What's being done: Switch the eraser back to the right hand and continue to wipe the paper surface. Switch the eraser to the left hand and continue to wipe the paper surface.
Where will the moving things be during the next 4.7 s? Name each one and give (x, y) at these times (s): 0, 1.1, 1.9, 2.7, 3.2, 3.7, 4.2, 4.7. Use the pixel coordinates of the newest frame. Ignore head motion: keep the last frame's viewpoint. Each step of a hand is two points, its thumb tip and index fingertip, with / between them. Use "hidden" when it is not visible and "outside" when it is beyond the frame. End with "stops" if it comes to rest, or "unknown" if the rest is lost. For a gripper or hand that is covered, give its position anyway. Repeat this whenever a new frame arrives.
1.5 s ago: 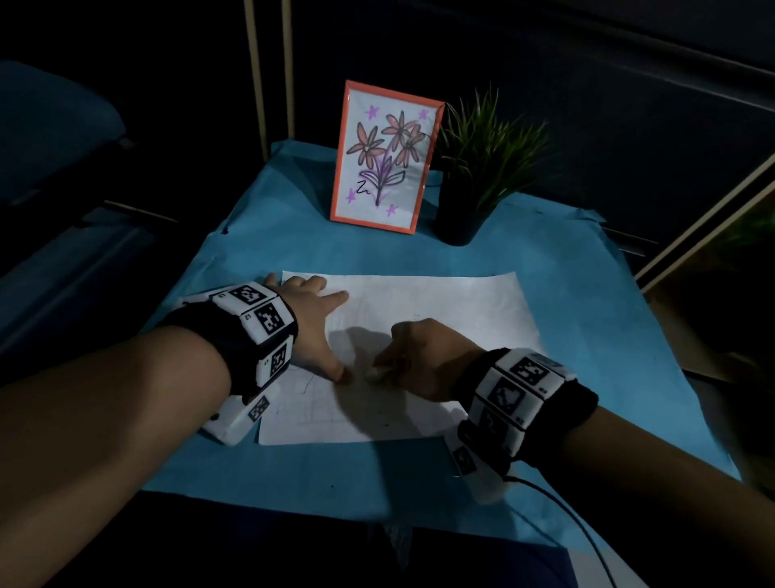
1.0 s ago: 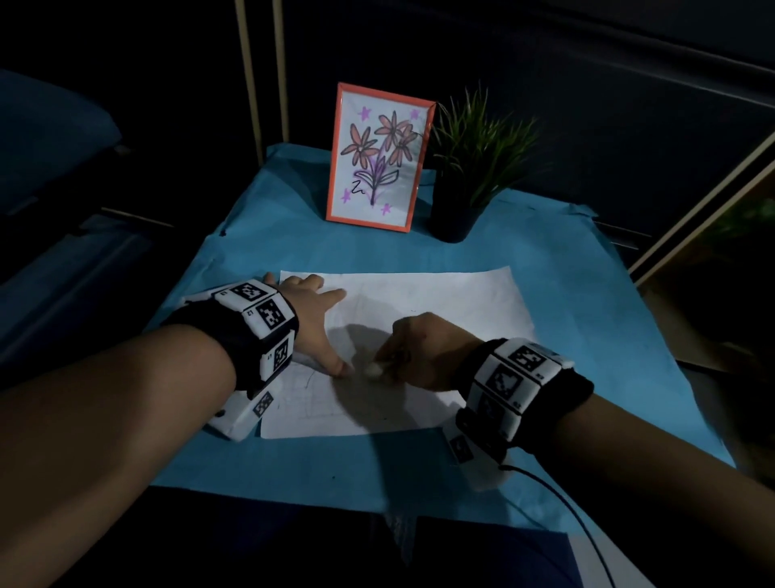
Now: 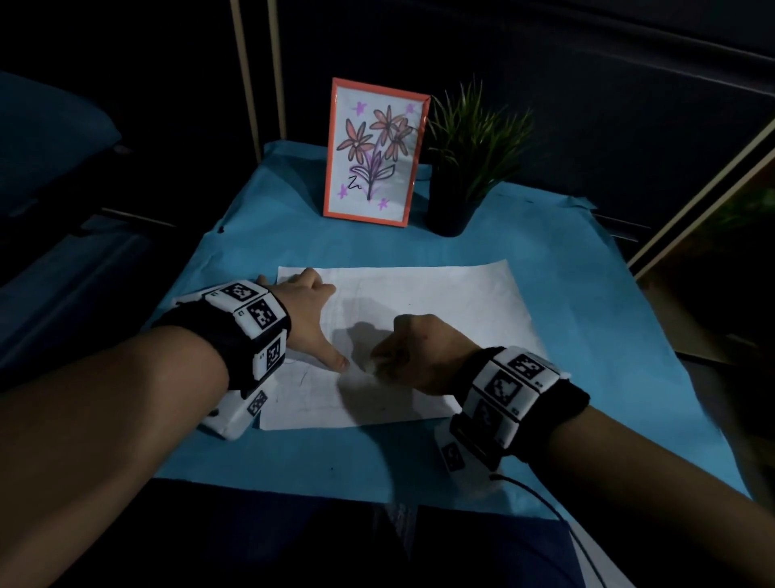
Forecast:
small white eraser: (381, 361) (378, 383) (373, 288) (367, 282) (369, 279) (375, 275) (367, 284) (368, 285)
left hand: (350, 366)/(330, 285) (350, 366)/(330, 284) (374, 295)/(371, 278) (369, 282)/(375, 283) (371, 275)/(371, 275) (379, 274)/(374, 272) (367, 285)/(371, 286) (366, 281)/(369, 282)
right hand: (376, 361)/(369, 357) (384, 387)/(373, 372) (376, 303)/(385, 280) (382, 330)/(393, 274) stops

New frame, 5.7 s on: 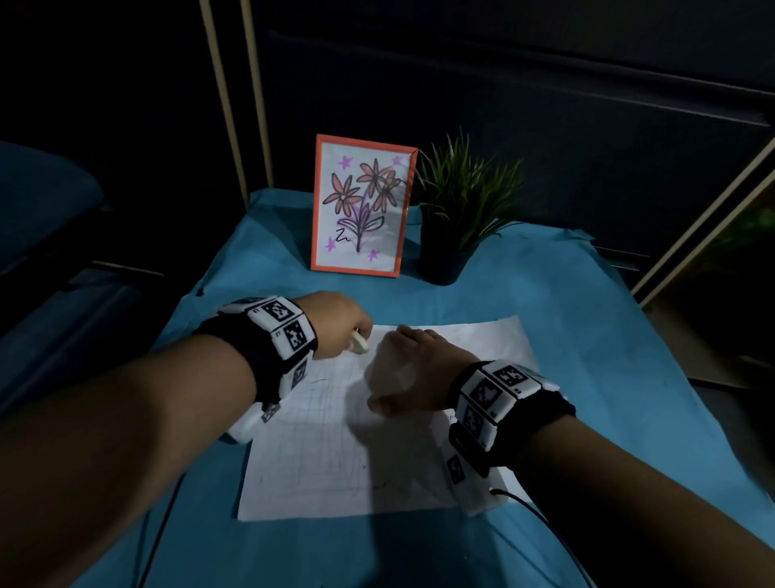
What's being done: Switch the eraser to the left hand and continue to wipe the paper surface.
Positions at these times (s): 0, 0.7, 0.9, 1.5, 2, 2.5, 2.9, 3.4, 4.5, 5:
small white eraser: (358, 342) (357, 358) (359, 348) (361, 362) (362, 363) (360, 378) (362, 378) (360, 385) (356, 410) (357, 407)
left hand: (355, 337)/(363, 338) (354, 350)/(364, 352) (357, 346)/(365, 343) (362, 356)/(367, 352) (362, 357)/(369, 354) (358, 374)/(368, 371) (360, 372)/(368, 370) (358, 379)/(365, 379) (356, 403)/(364, 400) (361, 405)/(363, 403)
right hand: (370, 405)/(392, 328) (370, 407)/(392, 328) (371, 405)/(391, 326) (374, 417)/(395, 328) (377, 418)/(395, 327) (390, 435)/(385, 342) (388, 433)/(386, 338) (388, 433)/(388, 336) (386, 431)/(386, 342) (385, 433)/(389, 348)

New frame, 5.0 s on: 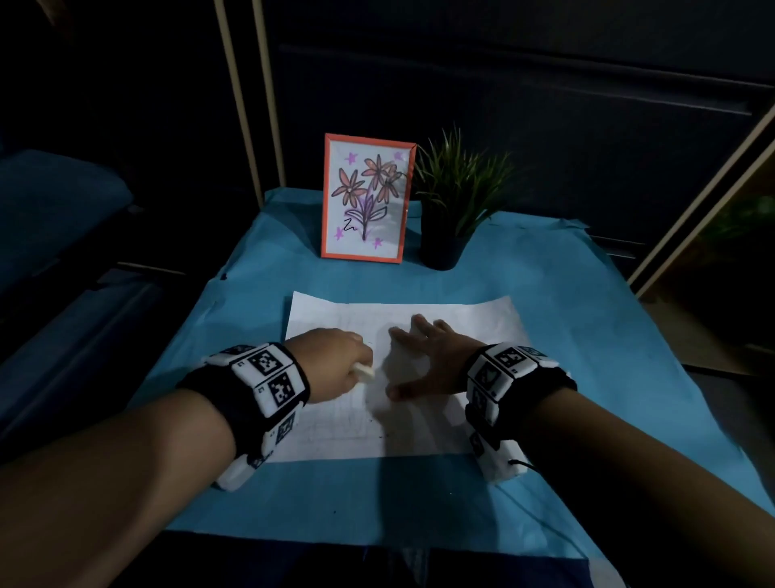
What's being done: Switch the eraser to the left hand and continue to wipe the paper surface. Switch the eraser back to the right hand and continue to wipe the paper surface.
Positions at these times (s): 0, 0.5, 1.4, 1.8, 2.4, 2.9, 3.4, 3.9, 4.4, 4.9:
small white eraser: (363, 372) (359, 403) (364, 405) (365, 420) (363, 414) (356, 430) (361, 386) (369, 387) (371, 372) (372, 385)
left hand: (366, 369)/(369, 369) (361, 396)/(369, 398) (365, 402)/(374, 400) (365, 420)/(372, 419) (362, 417)/(373, 416) (357, 431)/(370, 430) (363, 385)/(372, 384) (366, 380)/(371, 382) (366, 363)/(372, 365) (366, 377)/(369, 382)

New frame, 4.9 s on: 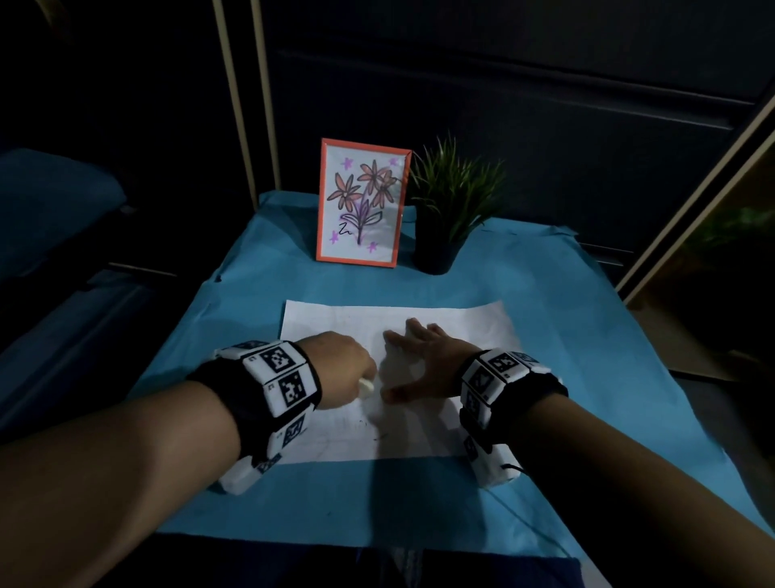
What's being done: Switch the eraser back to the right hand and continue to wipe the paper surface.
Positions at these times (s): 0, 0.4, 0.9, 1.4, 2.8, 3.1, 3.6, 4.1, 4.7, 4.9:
small white eraser: (366, 387) (361, 341) (379, 321) (368, 322) (366, 341) (363, 343) (361, 353) (361, 352) (362, 343) (359, 366)
left hand: (360, 378)/(363, 383) (366, 343)/(367, 337) (355, 340)/(355, 317) (357, 368)/(351, 325) (348, 392)/(343, 321) (348, 394)/(344, 321) (345, 393)/(345, 323) (345, 400)/(344, 322) (338, 403)/(344, 329) (338, 403)/(346, 327)
right hand: (385, 398)/(387, 329) (395, 383)/(395, 341) (382, 327)/(392, 329) (369, 324)/(370, 328) (362, 336)/(367, 338) (357, 337)/(361, 340) (358, 348)/(365, 352) (358, 344)/(364, 345) (356, 337)/(368, 348) (353, 360)/(357, 359)

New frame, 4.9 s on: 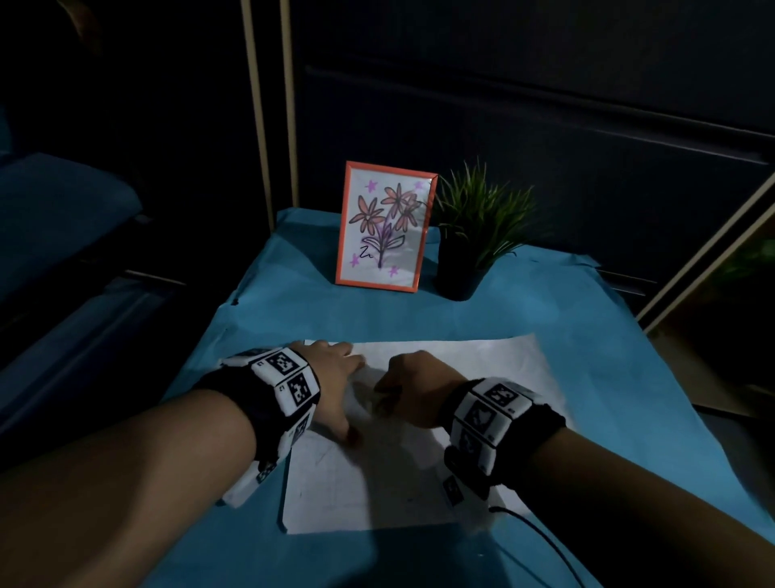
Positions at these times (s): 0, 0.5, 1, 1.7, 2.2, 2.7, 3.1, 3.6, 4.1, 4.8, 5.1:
small white eraser: (381, 401) (385, 391) (379, 401) (381, 426) (383, 427) (379, 419) (380, 427) (385, 429) (372, 456) (379, 475) (385, 486)
left hand: (360, 443)/(367, 357) (362, 441)/(367, 349) (364, 439)/(368, 351) (361, 460)/(364, 366) (365, 458)/(364, 363) (362, 463)/(363, 363) (359, 468)/(362, 363) (363, 466)/(358, 367) (363, 481)/(357, 373) stops
right hand: (376, 396)/(379, 393) (383, 389)/(387, 387) (377, 394)/(380, 393) (382, 423)/(379, 416) (379, 427)/(378, 422) (380, 420)/(374, 410) (378, 431)/(372, 417) (391, 430)/(382, 419) (373, 453)/(371, 446) (377, 471)/(393, 457) (378, 479)/(376, 468)

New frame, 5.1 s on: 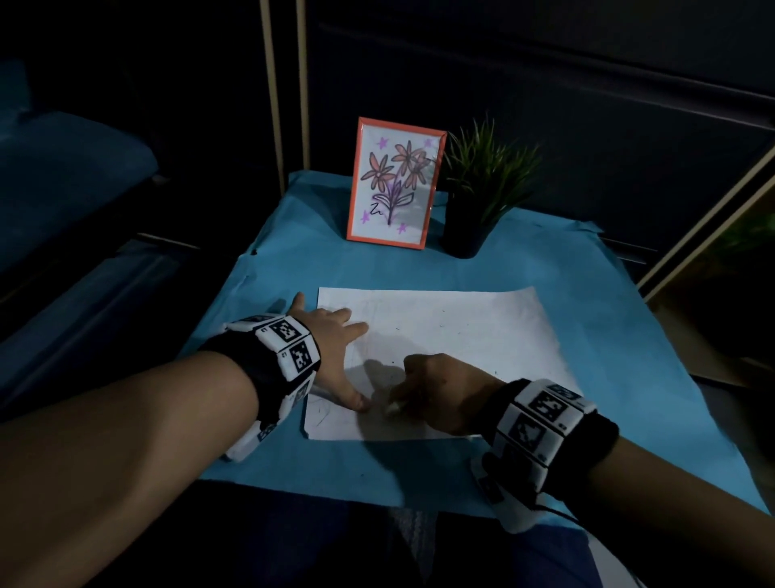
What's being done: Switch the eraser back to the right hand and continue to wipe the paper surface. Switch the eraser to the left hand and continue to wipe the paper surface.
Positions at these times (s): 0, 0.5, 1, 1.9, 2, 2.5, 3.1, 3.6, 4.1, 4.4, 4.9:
small white eraser: (392, 409) (392, 397) (395, 406) (380, 292) (374, 289) (374, 306) (377, 296) (378, 315) (380, 306) (376, 319) (375, 311)
left hand: (372, 404)/(367, 318) (371, 403)/(366, 317) (372, 404)/(367, 317) (390, 296)/(382, 289) (385, 292)/(373, 287) (384, 306)/(380, 303) (387, 295)/(378, 293) (382, 313)/(379, 313) (386, 303)/(381, 303) (385, 314)/(381, 313) (382, 308)/(376, 308)
right hand: (386, 401)/(384, 395) (397, 391)/(391, 377) (401, 403)/(393, 393) (394, 309)/(394, 283) (402, 324)/(404, 294) (401, 344)/(404, 297) stops

